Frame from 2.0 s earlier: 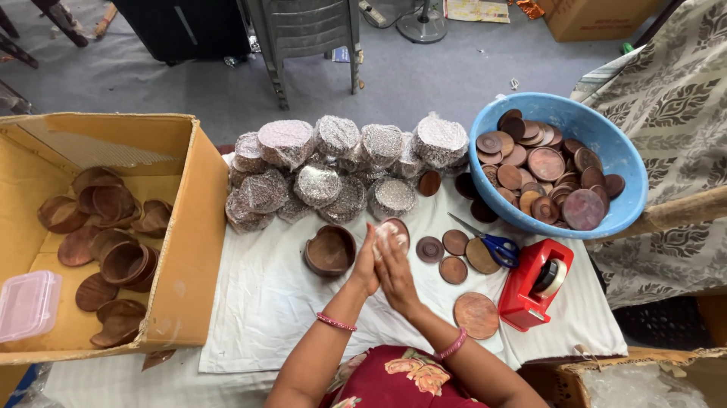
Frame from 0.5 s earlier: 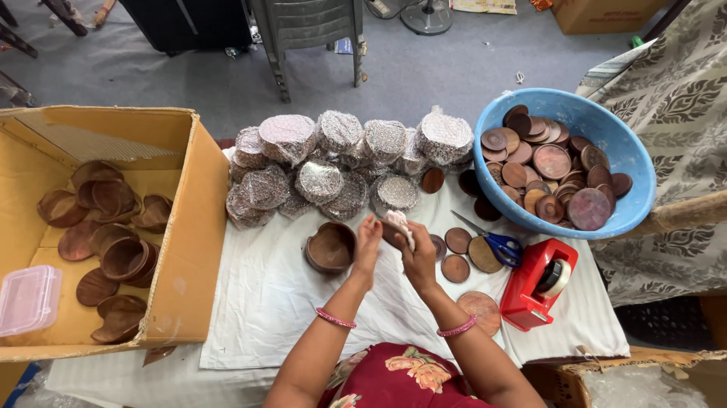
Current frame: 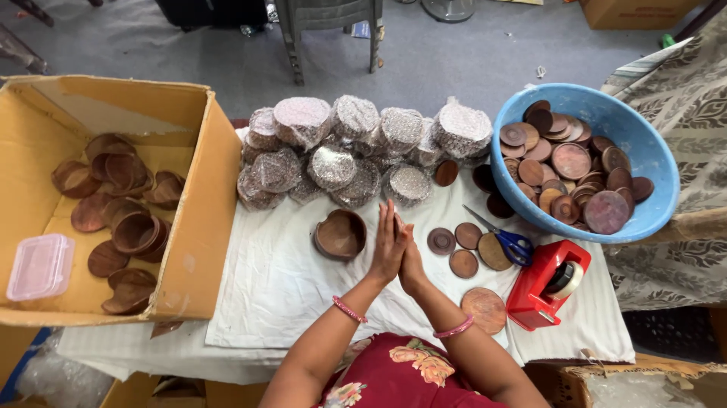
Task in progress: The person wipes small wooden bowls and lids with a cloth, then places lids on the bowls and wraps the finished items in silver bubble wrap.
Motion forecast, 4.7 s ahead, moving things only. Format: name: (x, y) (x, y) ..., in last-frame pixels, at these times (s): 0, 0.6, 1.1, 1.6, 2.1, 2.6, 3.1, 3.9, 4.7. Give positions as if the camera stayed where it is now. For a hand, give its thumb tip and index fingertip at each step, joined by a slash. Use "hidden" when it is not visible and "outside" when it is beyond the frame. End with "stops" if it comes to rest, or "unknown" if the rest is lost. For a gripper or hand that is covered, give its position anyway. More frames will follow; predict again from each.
white wiping cloth: (437, 230) (468, 238) (490, 247) (438, 227) (396, 265) (392, 239) (392, 249) (396, 247) (381, 253)
carved patterned wooden lid: (494, 252) (489, 245) (486, 240) (401, 243) (393, 245) (390, 252) (389, 252) (389, 252) (394, 249)
left hand: (403, 233)/(388, 201) (372, 240)/(351, 207) (370, 241)/(350, 207) (394, 241)/(399, 237) (377, 235)/(394, 239) (378, 241)/(389, 239) (379, 244)/(388, 241) (375, 241)/(390, 244) (368, 234)/(388, 243)
right hand: (408, 230)/(400, 213) (479, 228)/(475, 227) (480, 256)/(491, 234) (433, 227)/(438, 218) (404, 293)/(390, 263) (385, 264)/(393, 232) (379, 283)/(386, 249) (391, 262)/(399, 243) (382, 271)/(382, 251)

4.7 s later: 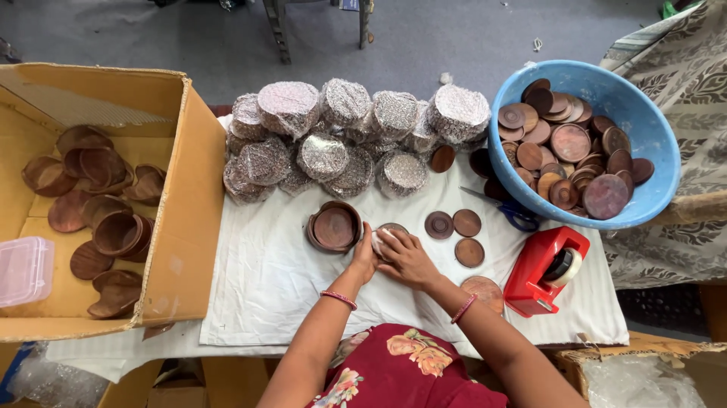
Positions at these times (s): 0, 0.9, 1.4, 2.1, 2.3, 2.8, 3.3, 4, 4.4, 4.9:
white wiping cloth: (378, 243) (383, 243) (386, 246) (381, 242) (381, 233) (396, 228) (380, 256) (377, 249) (379, 237) (398, 236)
right hand: (379, 262)/(379, 240) (378, 275)/(379, 236) (380, 273)/(386, 238) (395, 254)/(387, 237) (395, 245)/(389, 226) (401, 249)/(397, 233) (387, 267)/(381, 255) (381, 264)/(379, 243) (385, 260)/(381, 239) (400, 257)/(398, 242)

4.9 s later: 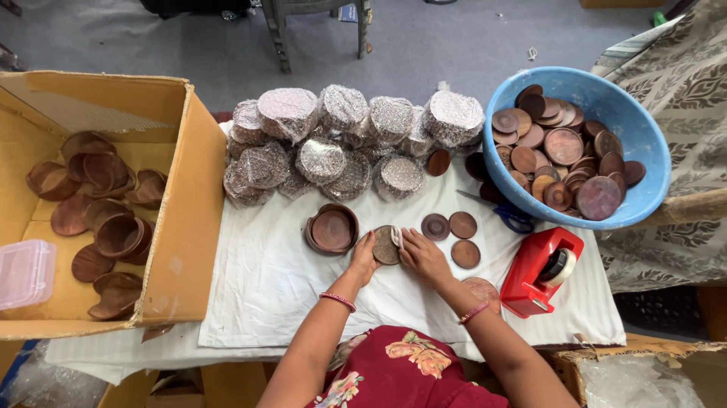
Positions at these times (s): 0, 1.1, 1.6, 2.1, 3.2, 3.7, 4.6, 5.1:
white wiping cloth: (396, 237) (383, 240) (386, 238) (387, 239) (394, 242) (391, 239) (387, 254) (385, 249)
carved patterned wooden lid: (387, 245) (398, 233) (390, 240) (390, 243) (393, 244) (389, 249) (396, 243) (386, 250)
left hand: (371, 232)/(382, 230) (372, 216)/(394, 217) (364, 222)/(388, 225) (370, 225)/(389, 230) (375, 229)/(387, 231) stops
right hand: (399, 257)/(397, 243) (395, 250)/(394, 244) (381, 272)/(381, 240) (380, 267)/(392, 231) (397, 265)/(386, 249) (397, 242)/(395, 226) (385, 279)/(386, 247) (380, 263)/(390, 229)

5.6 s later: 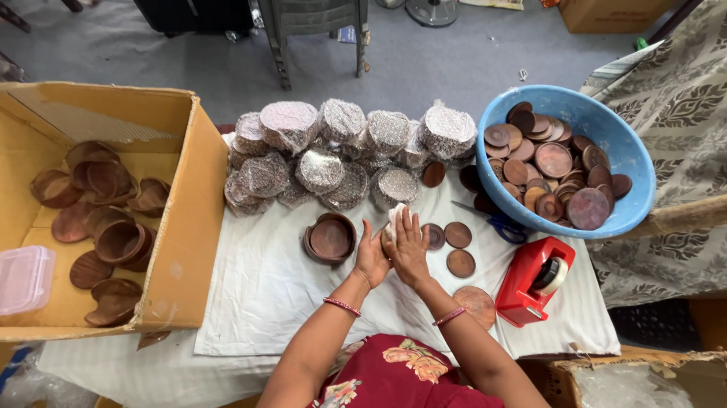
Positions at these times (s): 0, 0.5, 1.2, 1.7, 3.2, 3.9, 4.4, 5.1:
white wiping cloth: (395, 219) (378, 223) (386, 230) (370, 229) (382, 270) (464, 269) (454, 263) (377, 230)
carved patterned wooden lid: hidden hidden (373, 232) hidden (381, 231) (349, 233) (328, 235) (328, 235)
large reddish wooden lid: (474, 308) (474, 308) (474, 308) (474, 308) (474, 308) (462, 302) (459, 283) (421, 265)
left hand: (362, 221)/(394, 222) (353, 215)/(385, 215) (354, 208)/(382, 202) (346, 212)/(389, 207) (394, 244)/(390, 208) (363, 238)/(345, 206) (402, 258)/(394, 245) (364, 229)/(384, 234)
right hand: (387, 241)/(398, 214) (368, 255)/(375, 221) (382, 252)/(382, 230) (373, 256)/(383, 216) (401, 231)/(375, 232) (445, 308)/(463, 271) (449, 287)/(450, 258) (372, 256)/(382, 231)

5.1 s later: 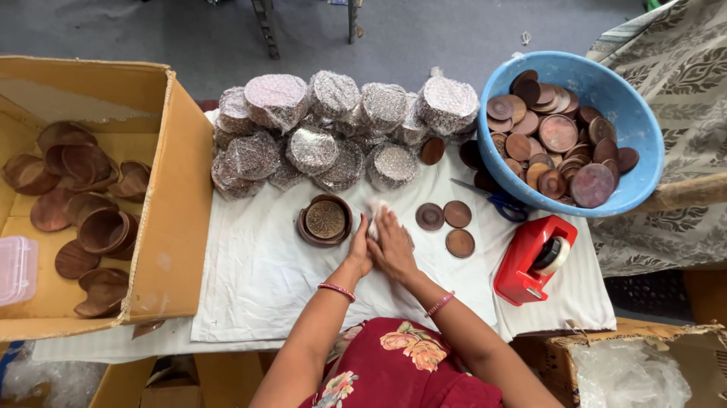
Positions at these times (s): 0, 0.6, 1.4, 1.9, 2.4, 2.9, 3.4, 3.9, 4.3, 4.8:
white wiping cloth: (376, 215) (377, 237) (397, 250) (396, 232) (395, 235) (396, 238) (398, 248) (386, 254) hidden hidden
large reddish wooden lid: (422, 250) (389, 235) (394, 245) (385, 245) stops
left hand: (362, 215)/(383, 219) (359, 217)/(385, 229) (371, 224)/(385, 227) (379, 235)/(383, 230) (368, 227)/(383, 226) stops
right hand: (371, 242)/(381, 216) (370, 269)/(368, 239) (370, 266)/(372, 242) (397, 232)/(401, 219) (396, 235)/(398, 230) (398, 243)/(396, 233) (397, 259)/(398, 253) (389, 268)/(386, 257) (375, 241)/(372, 226) (384, 234)/(385, 222)

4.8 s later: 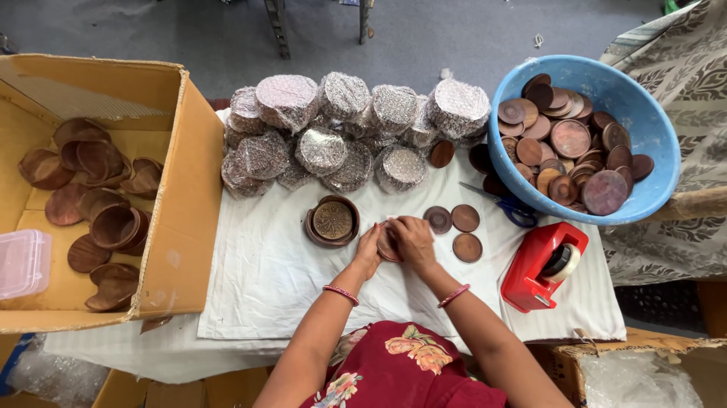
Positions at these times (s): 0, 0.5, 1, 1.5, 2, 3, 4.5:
white wiping cloth: hidden hidden (408, 242) (400, 250) (384, 226) (404, 256) (415, 230)
large reddish wooden lid: (390, 241) (394, 242) (395, 243) (397, 242) (397, 243) (399, 244) (405, 256)
left hand: (375, 223)/(389, 222) (378, 224)/(391, 227) (381, 224)/(393, 226) (378, 225)/(392, 227) (376, 224)/(389, 225) (380, 227)/(394, 227) (405, 256)/(395, 247)
right hand: (391, 232)/(391, 220) (403, 235)/(404, 226) (409, 252)/(411, 246) (400, 265)/(401, 255) (385, 244)/(382, 228) (406, 267)/(405, 259) (403, 250)/(393, 235)

